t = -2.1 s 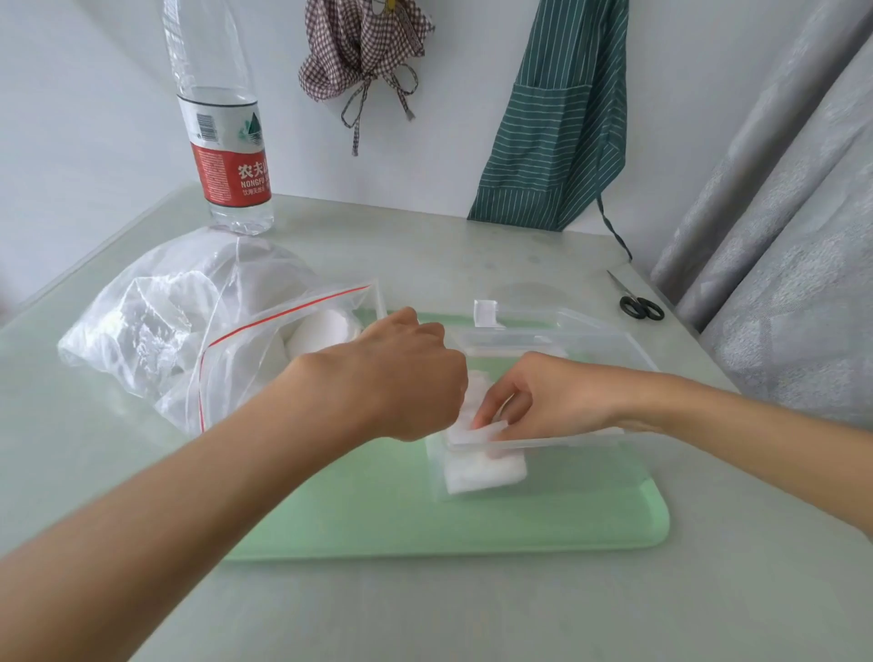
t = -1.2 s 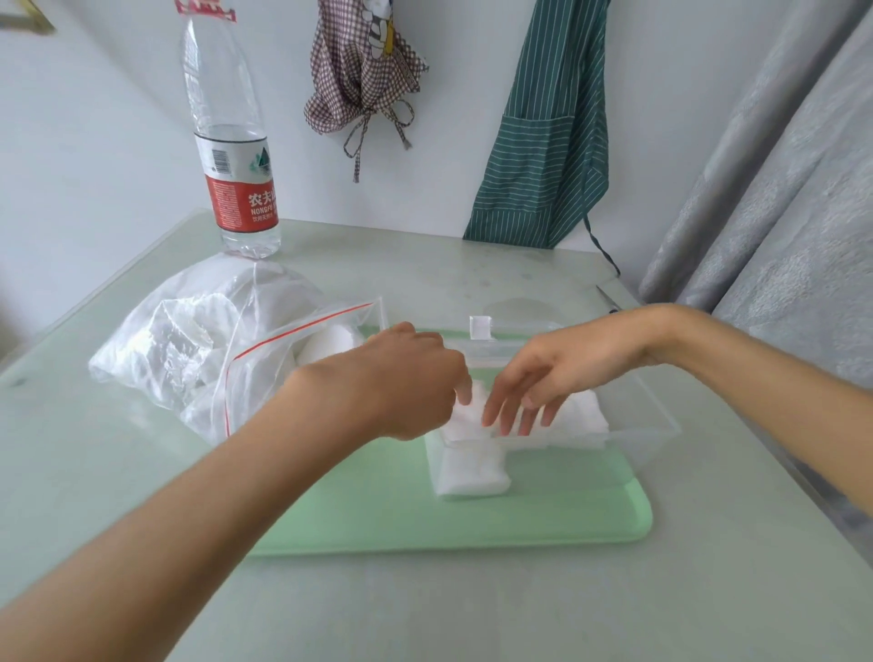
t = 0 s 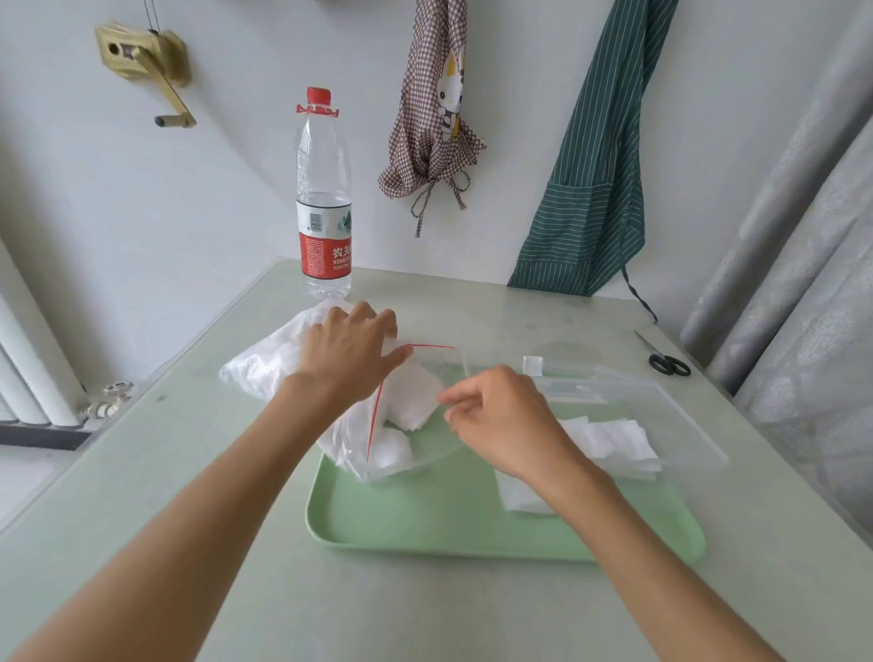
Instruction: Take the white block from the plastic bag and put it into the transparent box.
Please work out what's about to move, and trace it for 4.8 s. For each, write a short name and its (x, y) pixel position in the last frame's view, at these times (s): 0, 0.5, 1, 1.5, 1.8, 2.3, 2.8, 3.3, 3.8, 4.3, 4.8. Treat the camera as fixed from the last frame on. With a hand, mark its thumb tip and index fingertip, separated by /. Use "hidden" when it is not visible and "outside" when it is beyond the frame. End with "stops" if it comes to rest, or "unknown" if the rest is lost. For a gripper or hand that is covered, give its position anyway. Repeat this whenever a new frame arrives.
clear zip bag of white pads: (341, 396) (342, 389) (335, 391) (345, 398) (365, 385) stops
white cotton pad stack: hidden hidden hidden (424, 387) (507, 368) (582, 359) (668, 335) (589, 394) (582, 396) (590, 461) (585, 487)
left hand: (412, 344)/(387, 328) (339, 311)/(334, 343) (343, 322)/(350, 349) (370, 322)/(366, 324) (419, 337)/(389, 290) (563, 351)/(578, 359) (560, 349)/(580, 355) (570, 369)/(591, 385) (590, 388)/(598, 388) (592, 439)/(589, 423) (578, 450)/(590, 450)
right hand: (458, 410)/(432, 396) (423, 393)/(420, 392) (395, 376)/(413, 382) (429, 375)/(430, 376) (524, 364)/(524, 365) (598, 359)/(590, 332) (683, 338)/(681, 323) (606, 390)/(607, 363) (594, 385)/(587, 344) (597, 446)/(603, 421) (606, 472)/(600, 471)

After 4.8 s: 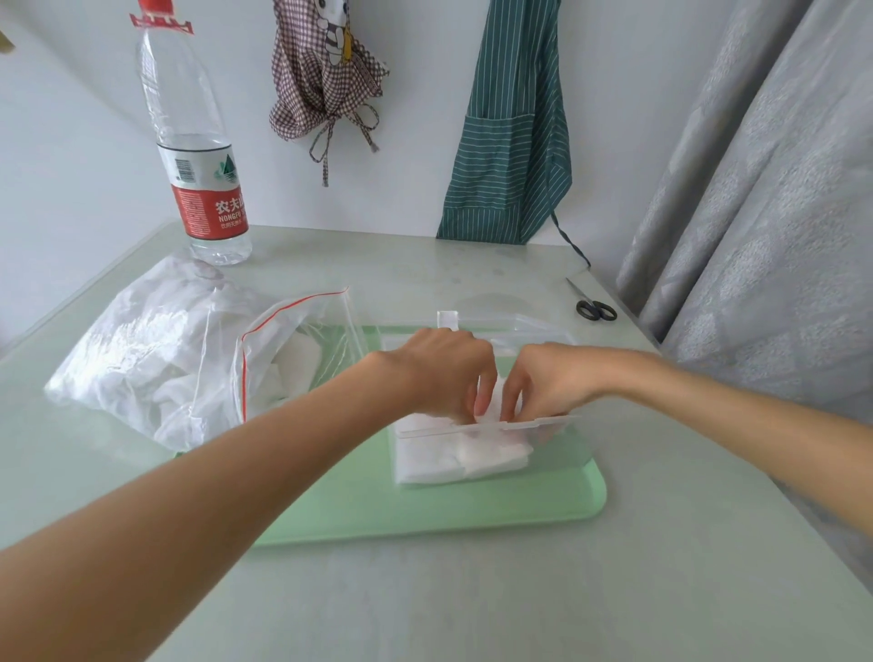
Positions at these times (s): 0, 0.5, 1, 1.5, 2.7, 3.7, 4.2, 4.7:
clear zip bag of white pads: (191, 355) (191, 355) (191, 355) (221, 345) (237, 364) (270, 353) stops
white cotton pad stack: hidden hidden hidden hidden hidden (485, 319) (531, 377) (561, 415)
left hand: (476, 411)/(487, 410) (470, 409)/(477, 405) (256, 388)/(195, 368) (236, 344)/(249, 363) (261, 308)/(259, 307) (470, 314)/(471, 309) (523, 371)/(515, 349) (536, 403)/(528, 398)
right hand: (507, 431)/(501, 430) (510, 441)/(495, 434) (347, 367)/(321, 365) (351, 363)/(335, 345) (305, 365)/(313, 334) (508, 315)/(481, 302) (538, 361)/(519, 345) (596, 381)/(581, 366)

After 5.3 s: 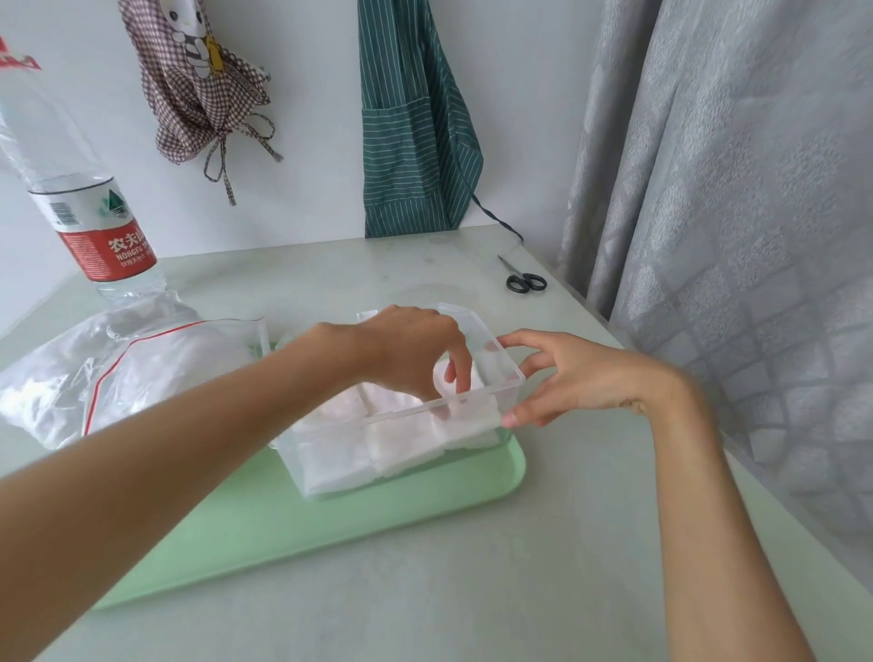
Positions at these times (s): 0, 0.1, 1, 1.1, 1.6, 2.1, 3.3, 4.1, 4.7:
clear zip bag of white pads: (130, 371) (130, 371) (130, 371) (130, 371) (117, 402) (110, 391) stops
white cotton pad stack: hidden hidden hidden hidden hidden (235, 354) (469, 417) (477, 421) (469, 423)
left hand: (458, 416)/(468, 393) (452, 425)/(467, 399) (260, 310)/(261, 257) (171, 342)/(143, 289) (107, 360)/(117, 351) (141, 312)/(133, 290) (457, 398)/(457, 392) (476, 440)/(490, 410) (299, 340)/(307, 309)
right hand: (500, 427)/(476, 350) (506, 431)/(478, 349) (503, 349)/(487, 295) (414, 320)/(398, 283) (172, 384)/(177, 371) (251, 349)/(244, 354) (498, 440)/(471, 369) (503, 442)/(474, 382) (513, 381)/(501, 314)

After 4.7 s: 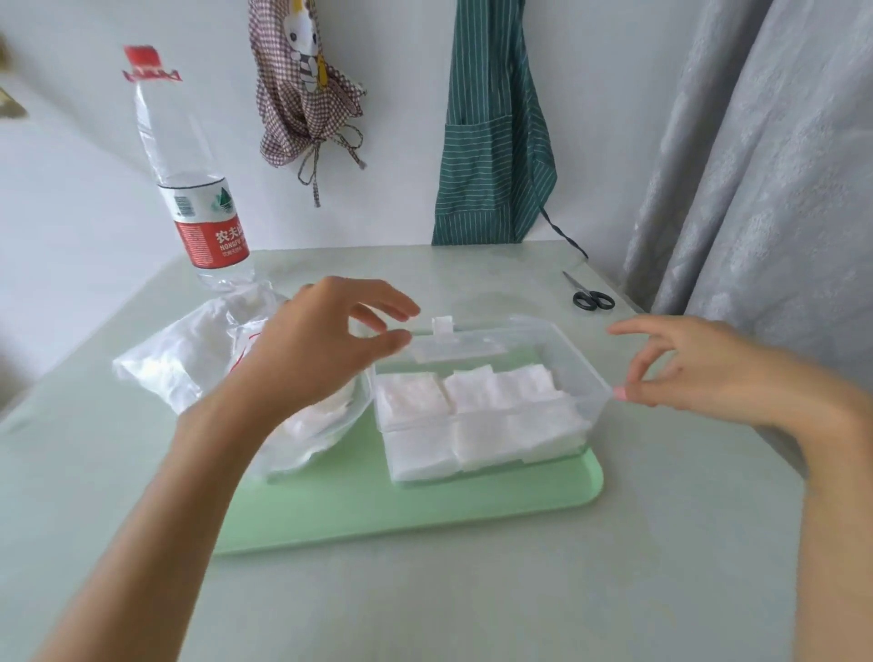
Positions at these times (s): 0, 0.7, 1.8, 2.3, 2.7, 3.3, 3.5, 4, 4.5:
clear zip bag of white pads: (225, 362) (251, 381) (241, 368) stops
thin white cotton pad stack: hidden hidden (385, 322) (380, 321) (389, 317) (535, 372) (532, 372) (544, 382) (531, 384)
white cotton pad stack: hidden hidden (403, 311) (414, 310) (523, 291) (630, 281) (635, 277) (595, 295) (551, 284)
left hand: (415, 335)/(425, 308) (249, 341)/(238, 353) (372, 308)/(399, 327) (380, 319)/(404, 321) (381, 312)/(391, 298) (524, 377)/(516, 376) (535, 368)/(500, 388) (516, 380)/(539, 385) (527, 291)/(542, 302)
right hand: (606, 395)/(593, 329) (305, 403)/(293, 391) (425, 300)/(425, 276) (375, 345)/(395, 286) (524, 283)/(515, 268) (633, 271)/(633, 257) (638, 266)/(639, 250) (598, 284)/(591, 271) (550, 273)/(552, 262)

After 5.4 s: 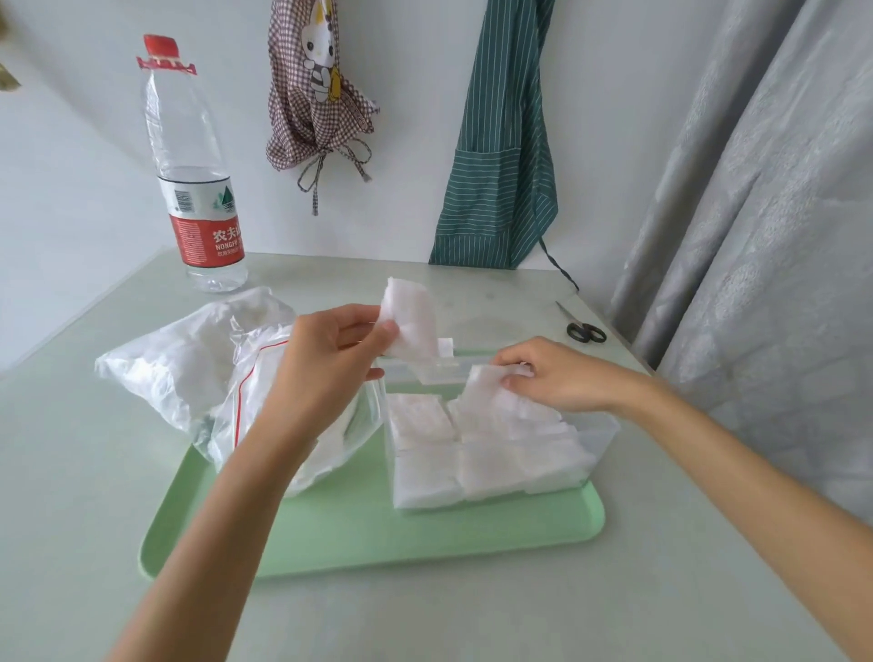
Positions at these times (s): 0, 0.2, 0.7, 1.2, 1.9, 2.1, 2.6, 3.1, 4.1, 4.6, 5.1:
clear zip bag of white pads: (232, 375) (232, 375) (232, 375) (232, 375) (232, 375) (232, 375) (232, 375) (232, 375) (232, 375) (251, 392) (251, 402)
white cotton pad stack: (491, 396) (479, 416) stops
white cotton pad stack: (409, 322) (393, 315) (395, 320) (433, 328) (444, 399) (423, 406) (429, 416) (430, 423) hidden hidden hidden
left hand: (394, 320)/(405, 316) (378, 314)/(390, 307) (384, 325)/(395, 319) (415, 337)/(429, 330) (396, 377)/(389, 364) (397, 378)/(386, 367) (441, 414)/(436, 379) (423, 421)/(422, 381) (295, 372)/(265, 327) (263, 339)/(243, 371) (270, 338)/(262, 311)
right hand: (508, 380)/(500, 401) (487, 406)/(477, 426) (469, 425)/(456, 414) (470, 300)/(445, 323) (468, 399)/(448, 378) (434, 397)/(427, 393) (441, 408)/(436, 398) (442, 439)/(429, 406) (342, 373)/(317, 365) (258, 409)/(298, 356) (321, 359)/(336, 366)

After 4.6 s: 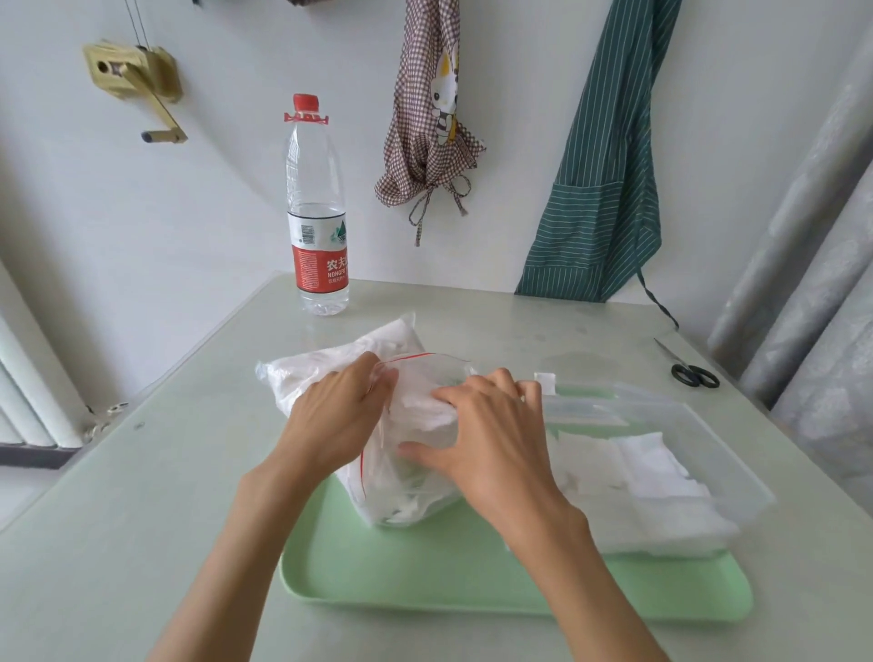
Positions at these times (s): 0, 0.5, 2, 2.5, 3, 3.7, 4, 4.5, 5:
white cotton pad stack: hidden (456, 398) (488, 350) (547, 359) (656, 416) (596, 455) (593, 457) (612, 465) (612, 465)
white cotton pad stack: hidden hidden (467, 352) (503, 348) (542, 367) (534, 355) (550, 347) (654, 407) (659, 444)
left hand: (391, 367)/(373, 396) (401, 366)/(392, 340) (506, 340)/(508, 353) (512, 349)/(526, 367) (539, 359)/(549, 359) (529, 349)/(541, 350) (530, 345)/(538, 346) (646, 391)/(638, 395) (641, 423)/(632, 413)
right hand: (390, 435)/(421, 384) (453, 392)/(463, 399) (506, 346)/(492, 348) (509, 340)/(503, 350) (669, 410)/(644, 405) (597, 471)/(581, 447) (597, 456)/(576, 444) (657, 405)/(650, 382) (667, 434)/(682, 412)

